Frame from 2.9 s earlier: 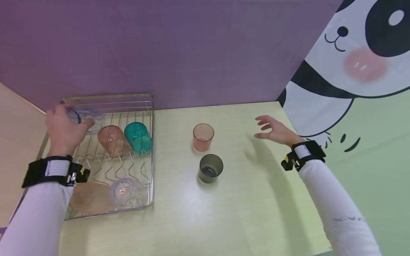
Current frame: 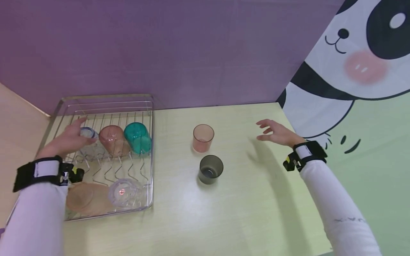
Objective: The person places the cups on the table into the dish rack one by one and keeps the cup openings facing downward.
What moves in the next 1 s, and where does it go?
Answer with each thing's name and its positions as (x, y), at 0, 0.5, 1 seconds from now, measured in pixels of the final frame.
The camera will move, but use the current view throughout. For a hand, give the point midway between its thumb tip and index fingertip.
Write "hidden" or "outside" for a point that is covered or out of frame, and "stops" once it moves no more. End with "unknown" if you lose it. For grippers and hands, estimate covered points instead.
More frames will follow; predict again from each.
left hand: (90, 127) (91, 118) (124, 114)
right hand: (258, 131) (258, 128) (248, 124)

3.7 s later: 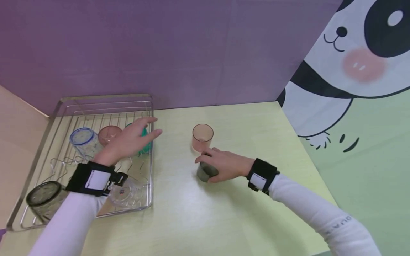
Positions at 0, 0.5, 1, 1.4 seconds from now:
smoky dark gray tumbler: (207, 170) (216, 142) (226, 119) (223, 114)
left hand: (160, 123) (156, 114) (161, 109) (172, 111)
right hand: (203, 171) (213, 141) (228, 116) (228, 110)

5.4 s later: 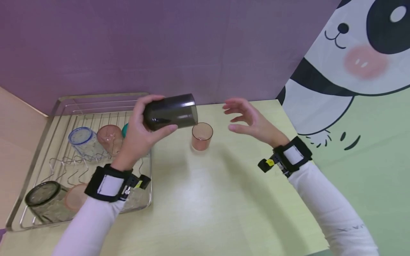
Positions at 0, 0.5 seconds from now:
smoky dark gray tumbler: (170, 112) (153, 109)
left hand: (170, 112) (153, 108)
right hand: (227, 114) (238, 118)

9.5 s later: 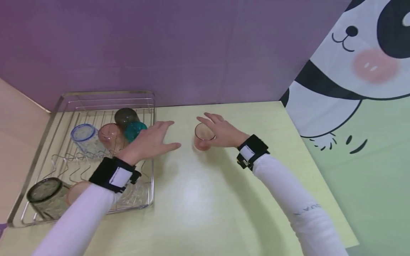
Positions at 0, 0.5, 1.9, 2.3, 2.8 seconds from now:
translucent pink tumbler: (204, 137) (204, 137) (204, 137) (209, 129) (218, 117)
left hand: (177, 132) (178, 126) (172, 119) stops
right hand: (200, 130) (197, 134) (199, 135) (209, 124) (220, 109)

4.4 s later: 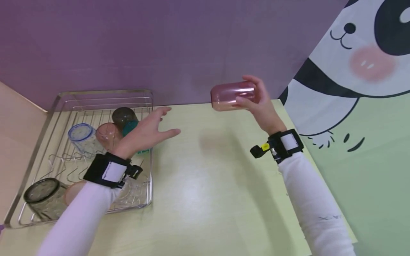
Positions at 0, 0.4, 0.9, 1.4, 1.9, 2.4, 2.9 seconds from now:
translucent pink tumbler: (233, 96) (220, 101) (207, 108) (201, 110) (199, 109) (181, 109) (155, 111)
left hand: (175, 118) (188, 113) (200, 111) (201, 110) (198, 110) (180, 110) (154, 111)
right hand: (241, 87) (228, 92) (214, 99) (207, 99) (207, 99) (215, 102) (231, 109)

